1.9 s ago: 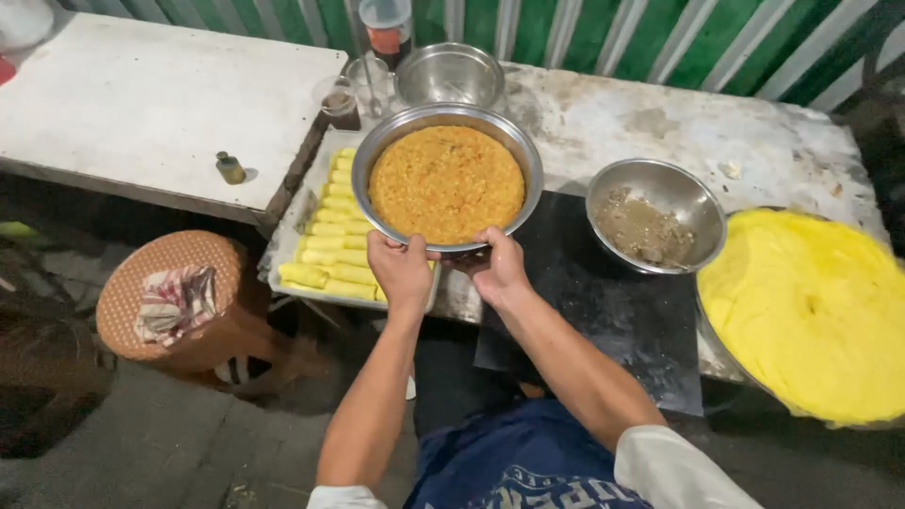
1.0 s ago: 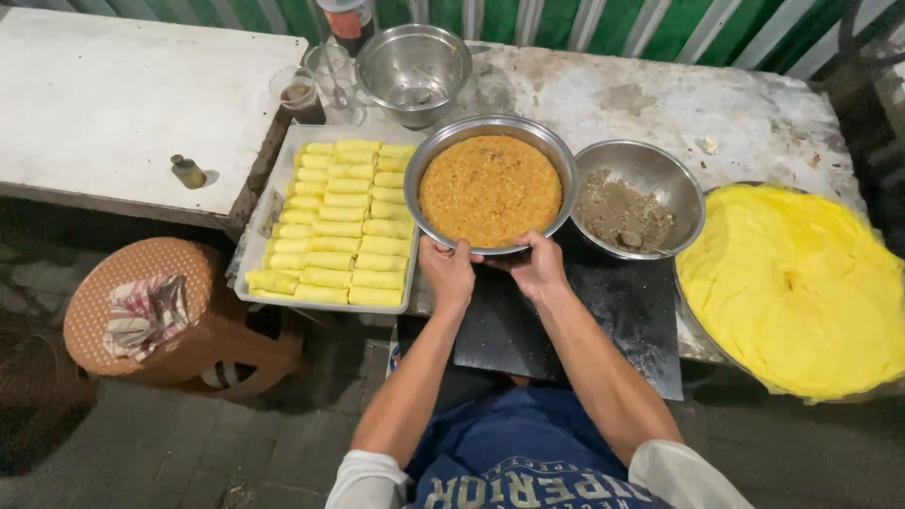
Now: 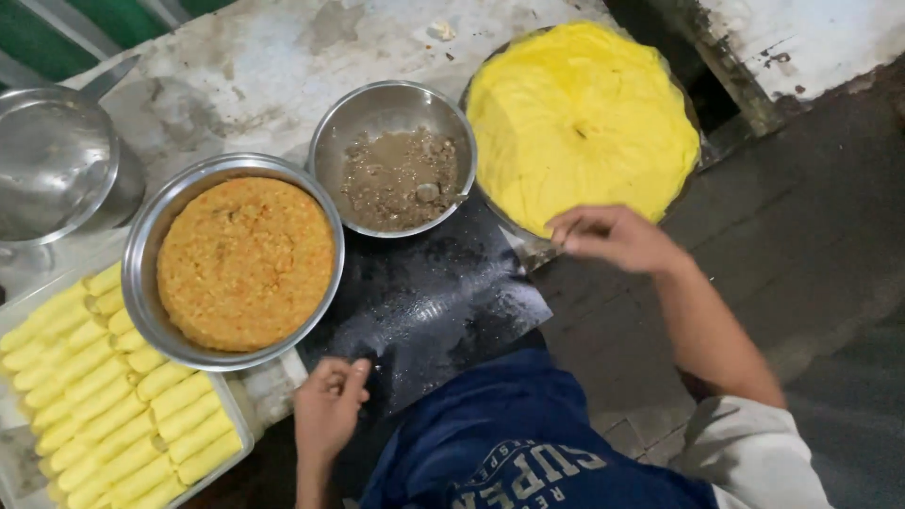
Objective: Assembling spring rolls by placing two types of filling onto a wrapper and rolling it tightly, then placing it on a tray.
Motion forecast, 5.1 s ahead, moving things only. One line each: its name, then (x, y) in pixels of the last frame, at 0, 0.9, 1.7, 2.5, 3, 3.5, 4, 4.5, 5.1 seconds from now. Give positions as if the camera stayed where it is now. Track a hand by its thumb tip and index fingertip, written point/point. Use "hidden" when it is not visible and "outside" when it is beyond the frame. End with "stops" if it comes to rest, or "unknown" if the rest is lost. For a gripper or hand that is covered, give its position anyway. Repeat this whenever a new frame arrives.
thin yellow spring roll wrapper: hidden hidden hidden (519, 95) (558, 204) (434, 317) (435, 327) (413, 324) (418, 325)
left hand: (362, 364)/(356, 381) (393, 369)/(374, 363) (392, 366)/(380, 365) (393, 368)/(385, 369) (443, 346)/(427, 304) (386, 341)/(382, 336) (379, 347)/(389, 345) (357, 362)/(354, 358) (397, 338)/(364, 304)
right hand: (566, 246)/(548, 229) (568, 73)/(548, 76) (524, 86)/(540, 65) (520, 78)/(526, 78) (547, 160)/(542, 155) (458, 289)/(452, 281) (426, 277)/(424, 275) (384, 272)/(383, 268) (469, 335)/(456, 317)

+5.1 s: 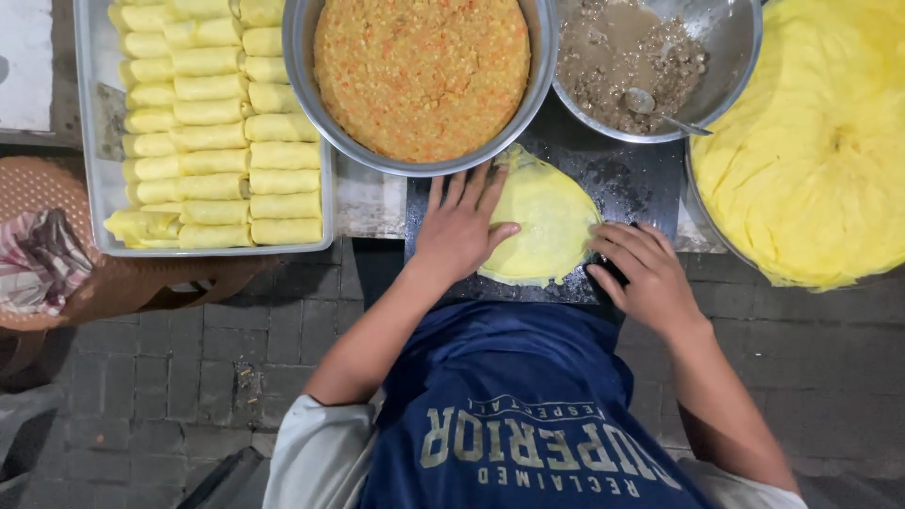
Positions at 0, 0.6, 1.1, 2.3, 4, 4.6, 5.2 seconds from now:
large metal spoon: hidden hidden hidden hidden outside (490, 128) (487, 131)
left hand: (519, 224)/(502, 170) (488, 276)/(475, 217) (456, 258)/(450, 236) (434, 229)/(431, 212) (434, 211)/(438, 195) (440, 212)/(441, 198) (435, 222)/(419, 192)
right hand: (588, 266)/(589, 241) (684, 116)/(692, 101) (583, 68)/(587, 39) outside outside (518, 139)/(511, 128) (530, 134)/(511, 128)

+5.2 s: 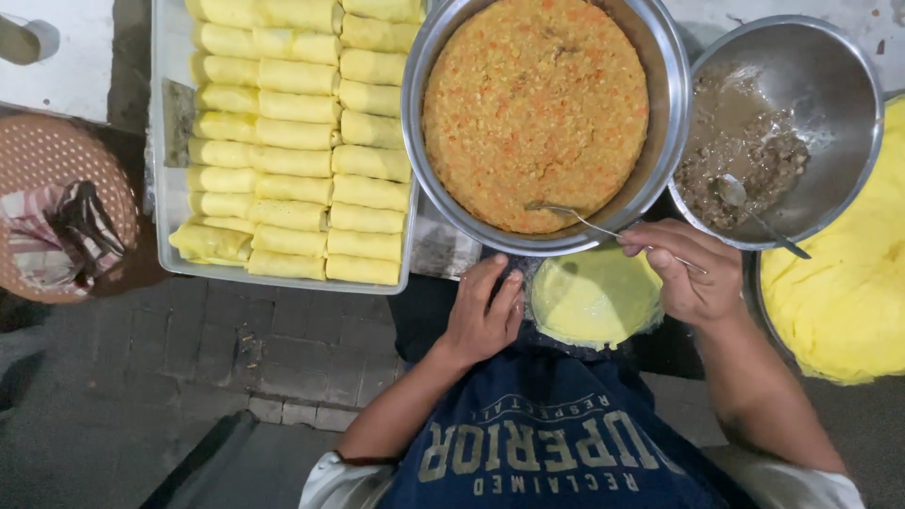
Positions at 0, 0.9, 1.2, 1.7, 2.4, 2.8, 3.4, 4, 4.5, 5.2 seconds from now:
large metal spoon: (605, 230) (602, 235) (611, 231) (668, 307) (659, 338) (662, 335) (706, 285) (595, 199) (578, 188) (578, 188)
left hand: (520, 295)/(518, 273) (520, 278)/(516, 259) (523, 280)/(517, 262) (570, 327)/(584, 318) (620, 349)/(635, 330) (615, 343)/(624, 331) (577, 329)/(595, 326) (592, 331)/(605, 323) (579, 332)/(582, 315) (601, 334)/(603, 323)
right hand: (655, 251)/(632, 234) (654, 245)/(631, 232) (673, 238)/(643, 231) (722, 315)/(692, 306) (697, 350)/(676, 342) (709, 357)/(686, 345) (763, 319)/(743, 300) (636, 241)/(630, 215) (638, 286)/(660, 273) (635, 340)/(640, 325)

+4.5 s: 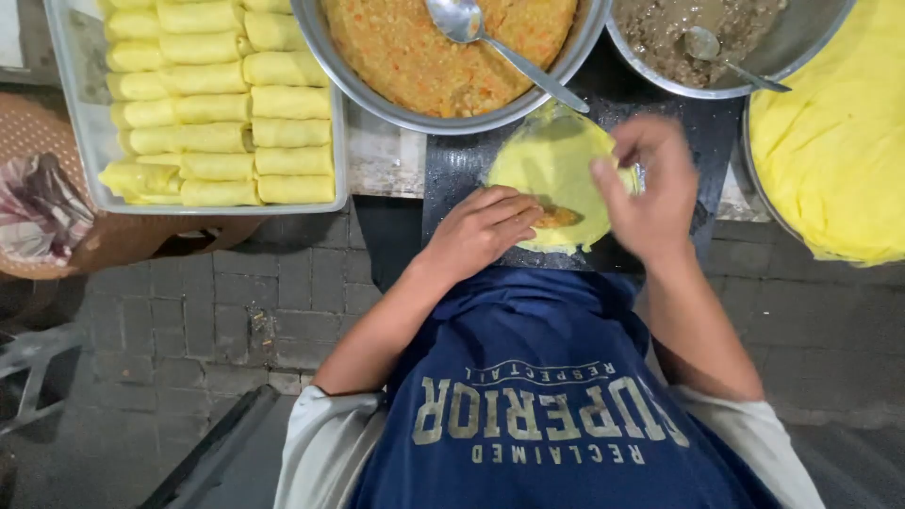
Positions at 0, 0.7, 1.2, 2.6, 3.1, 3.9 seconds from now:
large metal spoon: (503, 52) (503, 52) (498, 32) (577, 106) (583, 206) (618, 199)
left hand: (539, 231)/(540, 210) (559, 226)/(561, 216) (540, 227)/(558, 211) (527, 221)/(531, 209) (551, 227)/(551, 217) (529, 224)/(539, 205)
right hand: (588, 159)/(609, 137) (590, 221)/(593, 202) (504, 55)/(504, 22) (626, 118)/(592, 95) (607, 216)/(598, 212) (639, 208)/(623, 191)

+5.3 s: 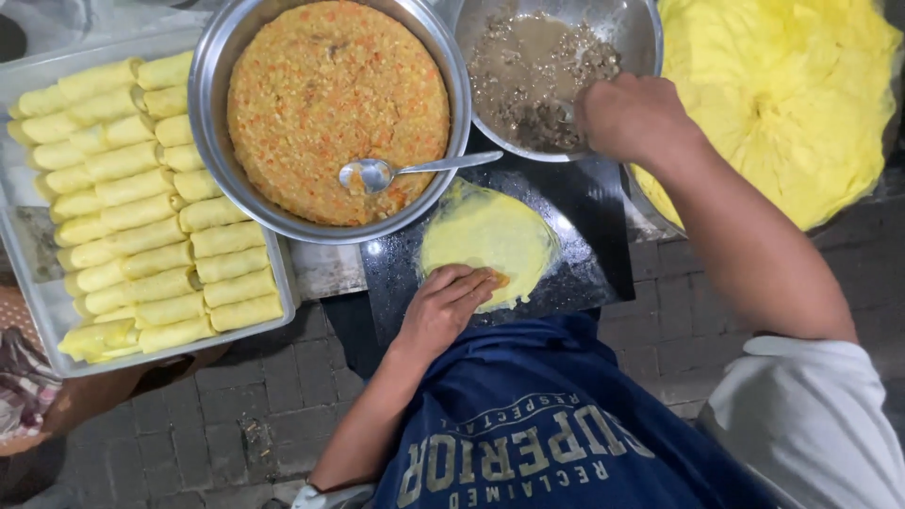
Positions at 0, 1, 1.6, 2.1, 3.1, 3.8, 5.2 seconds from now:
small metal spoon: (568, 110) (542, 102) (548, 125) (562, 119) (503, 276) (509, 270) (523, 275)
left hand: (491, 291)/(497, 275) (496, 300)/(495, 275) (503, 303)/(501, 273) (494, 300)/(489, 278) (476, 302)/(475, 289) (463, 285)/(477, 279) (455, 284)/(467, 265)
right hand: (597, 121)/(601, 136) (576, 103)/(543, 104) (568, 130)/(556, 129) (585, 126)/(575, 117) (520, 282)/(504, 276) (541, 286)/(524, 276) (563, 294)/(544, 284)

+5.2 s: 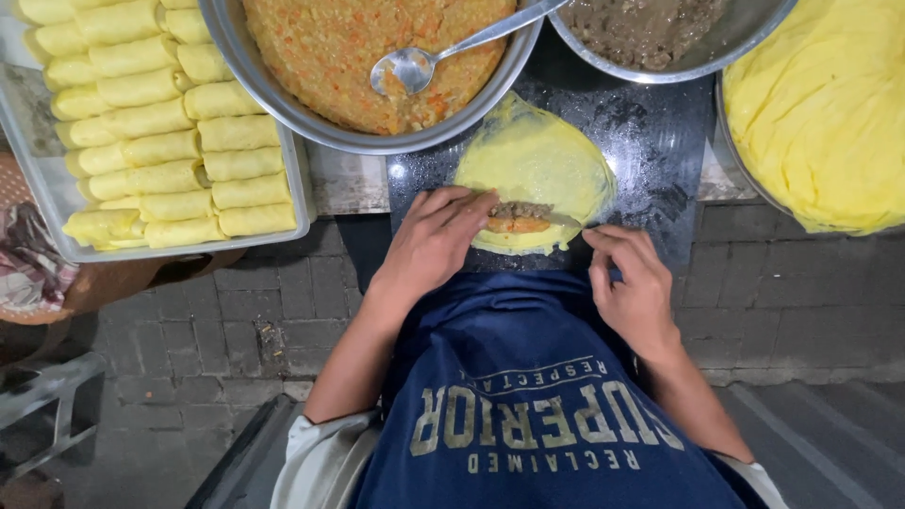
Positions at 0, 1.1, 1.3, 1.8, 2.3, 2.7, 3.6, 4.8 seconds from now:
small metal spoon: (563, 221) (566, 221) (567, 217) (567, 214) (711, 50) (669, 14) (657, 51) (668, 53)
left hand: (485, 221)/(501, 202) (527, 238)/(525, 212) (514, 241)/(513, 214) (516, 231)/(515, 205) (485, 235)/(489, 222) (492, 232)/(489, 225) (501, 246)/(493, 246) (509, 210)/(503, 202)
right hand: (605, 249)/(586, 235) (602, 250)/(590, 237) (605, 246)/(591, 234) (612, 239)/(596, 232) (749, 93)/(725, 86) (721, 16)/(687, 15) (710, 82)/(705, 68) (519, 225)/(519, 216)

